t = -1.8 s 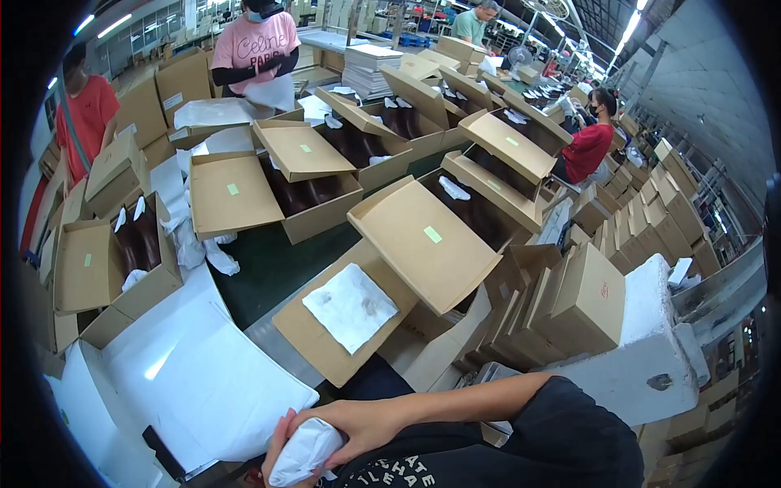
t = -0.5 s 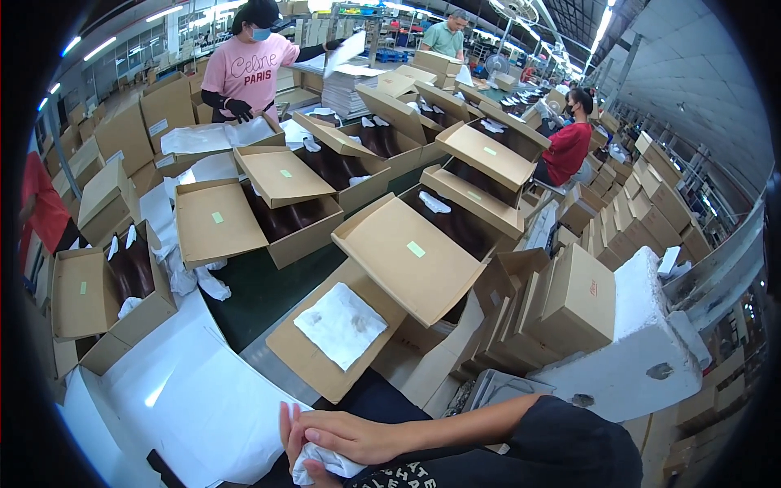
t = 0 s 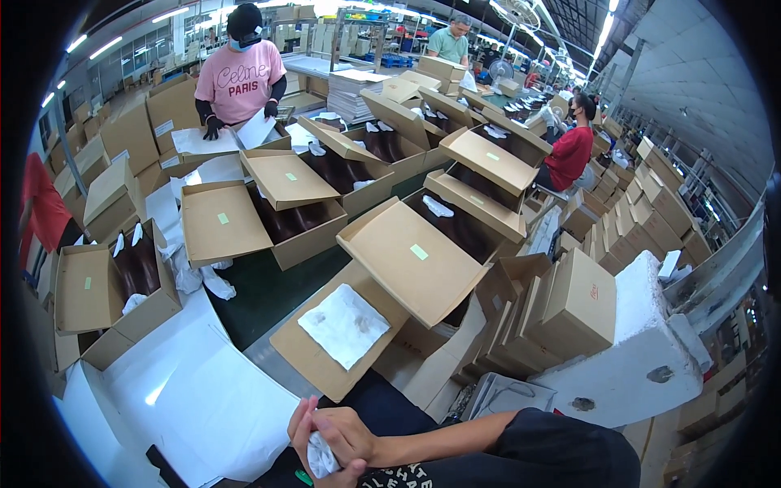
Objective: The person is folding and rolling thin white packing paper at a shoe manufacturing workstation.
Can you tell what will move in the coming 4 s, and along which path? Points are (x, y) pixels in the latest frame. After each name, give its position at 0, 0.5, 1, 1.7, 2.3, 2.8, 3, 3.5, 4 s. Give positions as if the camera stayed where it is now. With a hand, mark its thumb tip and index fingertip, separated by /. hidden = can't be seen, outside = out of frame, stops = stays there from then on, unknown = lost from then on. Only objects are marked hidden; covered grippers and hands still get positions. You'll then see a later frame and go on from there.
crumpled white paper wad: (321, 455) (319, 422) hidden hidden hidden hidden hidden hidden hidden
left hand: (359, 465)/(291, 411) (297, 439)/(273, 380) (167, 420)/(161, 399) (106, 449)/(101, 449) (93, 439)/(93, 438) (100, 441)/(98, 440) (94, 437)/(93, 437) (95, 427)/(92, 424) (93, 432)/(95, 436)
right hand: (315, 426)/(308, 434) (334, 436)/(306, 411) (388, 256)/(375, 242) (297, 391)/(290, 392) (282, 388)/(278, 387) (271, 375)/(269, 375) (264, 374)/(262, 373) (266, 377)/(263, 372) (277, 371)/(276, 369)

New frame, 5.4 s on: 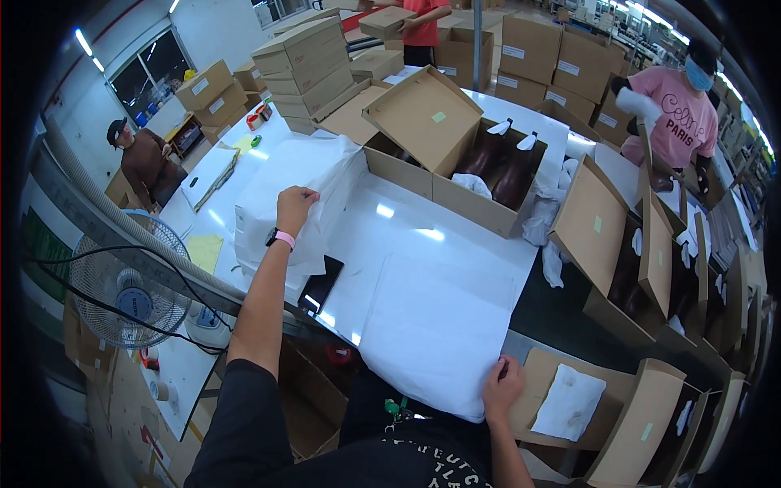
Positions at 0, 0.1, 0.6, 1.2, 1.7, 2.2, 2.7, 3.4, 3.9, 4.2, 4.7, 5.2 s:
thin white packing paper sheet: (297, 193) (296, 193) (293, 198) (301, 195) (298, 191) (423, 233) (475, 277) (451, 308) (442, 329) (440, 339) (446, 346) (441, 339)
left hand: (317, 196)/(312, 193) (314, 194)/(310, 193) (312, 197)/(305, 196) (314, 201)/(307, 199) (302, 199)/(295, 198) (435, 312)/(429, 306) (432, 331)/(428, 323) (423, 332)/(424, 313) (416, 357)/(418, 332) (420, 353)/(422, 335) (420, 371)/(420, 352) (390, 347)/(388, 327)
right hand: (501, 364)/(502, 361) (501, 364)/(502, 361) (499, 361)/(500, 358) (501, 364)/(502, 361) (500, 363)/(501, 360) (455, 347)/(479, 314) (443, 352)/(446, 333) (430, 366)/(447, 326) (433, 370)/(445, 342) (434, 371)/(455, 340) (485, 355)/(486, 343) (543, 335)/(550, 333)

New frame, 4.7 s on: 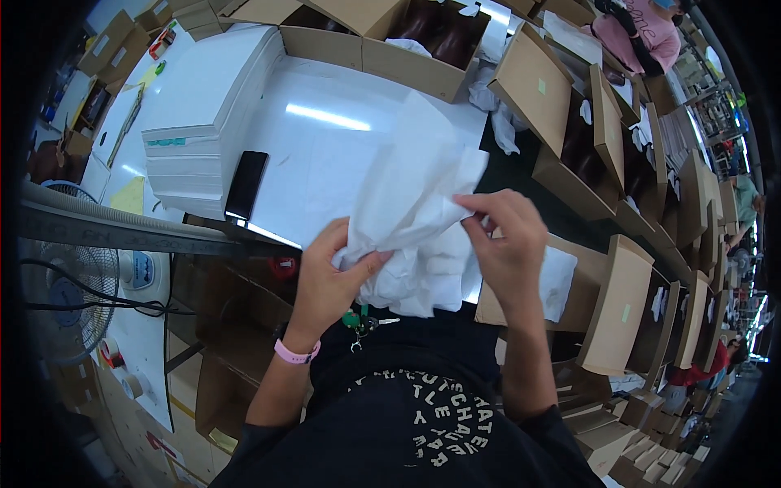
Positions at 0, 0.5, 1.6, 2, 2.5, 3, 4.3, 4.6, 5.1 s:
thin white packing paper sheet: (412, 213) (407, 201) (408, 209) (401, 211) (398, 194) (401, 197) (389, 221) (386, 219) (391, 194)
left hand: (383, 254)/(377, 230) (340, 229)/(332, 206) (397, 308)/(386, 254) (396, 293)/(404, 262) (354, 205)/(385, 188) (372, 233)/(404, 226) (374, 287)/(369, 256) (371, 285)/(368, 256) (355, 267)/(359, 246)
right hand: (460, 221)/(462, 204) (530, 188)/(540, 185) (438, 269)/(396, 263) (447, 263)/(406, 232) (400, 299)/(428, 233) (415, 269)/(411, 228) (407, 285)/(390, 262) (392, 290)/(380, 258) (401, 246)/(393, 221)

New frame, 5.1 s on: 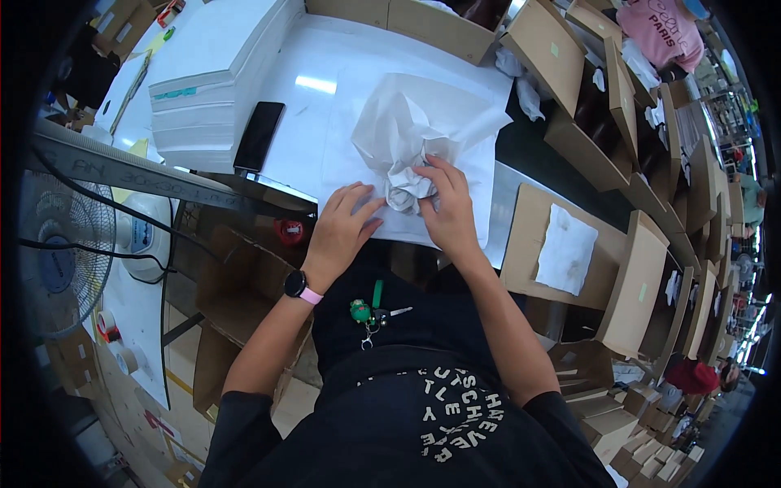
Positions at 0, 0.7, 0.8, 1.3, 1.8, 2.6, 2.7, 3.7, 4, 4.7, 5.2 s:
thin white packing paper sheet: (415, 144) (403, 143) (400, 142) (398, 129) (397, 126) (408, 103) (405, 101) hidden hidden hidden hidden
white wrapping paper sheet: (409, 171) (407, 166) (407, 165) (412, 144) (398, 143) (422, 119) (414, 113) (410, 98) (406, 85) (384, 66) (423, 137)
left hand: (373, 221)/(378, 198) (378, 208)/(376, 201) (379, 211)/(377, 199) (399, 171)/(402, 155) (415, 178)/(419, 150) (414, 154)/(417, 129) (413, 151)/(415, 128) (407, 110)/(410, 94) (410, 100)/(411, 90) (405, 99)/(394, 100) (427, 112)/(441, 126)
right hand: (423, 200)/(417, 171) (412, 210)/(405, 173) (412, 205)/(403, 172) (415, 166)/(413, 148) (431, 154)/(433, 148) (487, 122)/(481, 109) (471, 122)/(469, 101) (418, 116)/(423, 105) (429, 97)/(430, 89) (414, 114)/(420, 85) (461, 187)/(460, 144)

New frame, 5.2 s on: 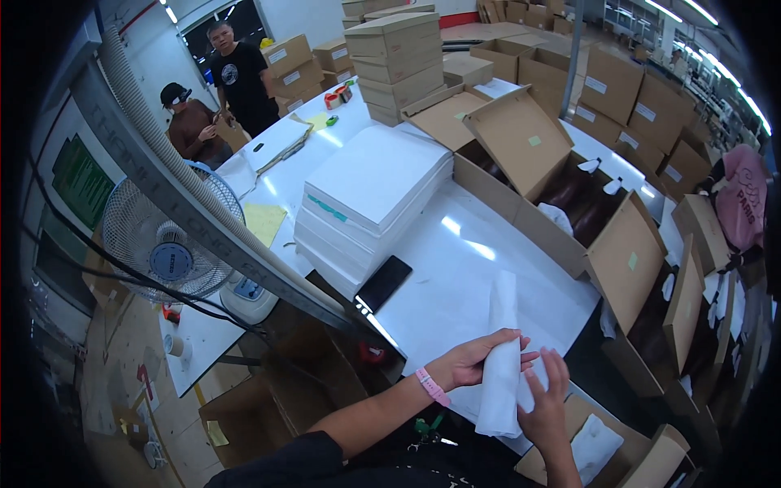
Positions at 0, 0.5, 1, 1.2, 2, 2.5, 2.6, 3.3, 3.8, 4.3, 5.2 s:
white wrapping paper sheet: (502, 356) (507, 366) (524, 376) (529, 377) (530, 425) (507, 449) (507, 455) (481, 484) (473, 474) (483, 477) (478, 459)
left hand: (515, 331)/(523, 342) (509, 365)/(520, 368) (505, 422)/(525, 385) (506, 438)/(520, 385) (519, 435)/(524, 442) (512, 429)/(521, 447) (499, 442)/(516, 451) outside/(471, 473) (458, 472)/(469, 462) (471, 480)/(487, 466) (474, 462)/(490, 440)
right hand: (514, 397)/(525, 369) (495, 414)/(486, 402) (505, 411)/(562, 369) (514, 406)/(554, 368) (566, 386)/(565, 380) (542, 443)/(563, 404) (533, 453)/(556, 407) outside/(486, 459) outside/(484, 454) outside/(489, 462) (477, 474)/(491, 450)

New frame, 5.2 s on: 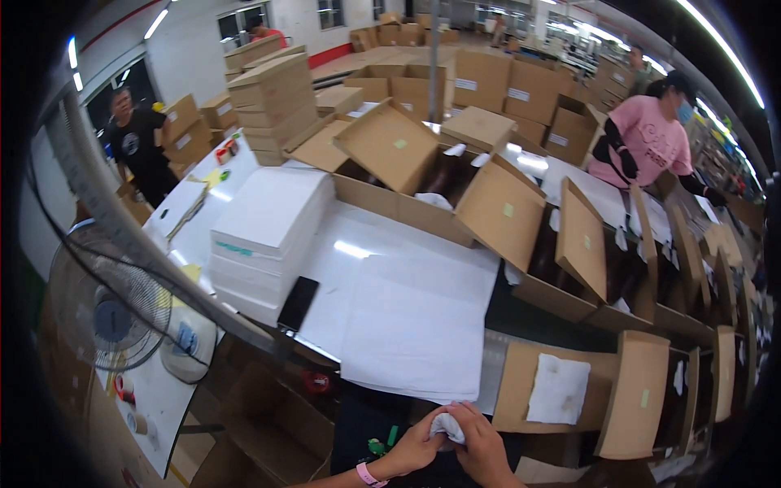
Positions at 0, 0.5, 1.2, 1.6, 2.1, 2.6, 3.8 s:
white wrapping paper sheet: (447, 428) (439, 431) (458, 414) (457, 402) (449, 397) (450, 397) hidden
left hand: (446, 434)/(451, 410) (442, 443)/(447, 405) (469, 432)/(457, 381) (462, 414)/(450, 384) (454, 396)/(440, 391) (444, 385)/(438, 387) (334, 262)/(338, 257)
right hand: (453, 442)/(451, 411) (429, 453)/(452, 412) (468, 398)/(458, 399) (476, 387)/(463, 389) (467, 385)/(458, 390) (448, 407)/(456, 391) (593, 403)/(580, 382)

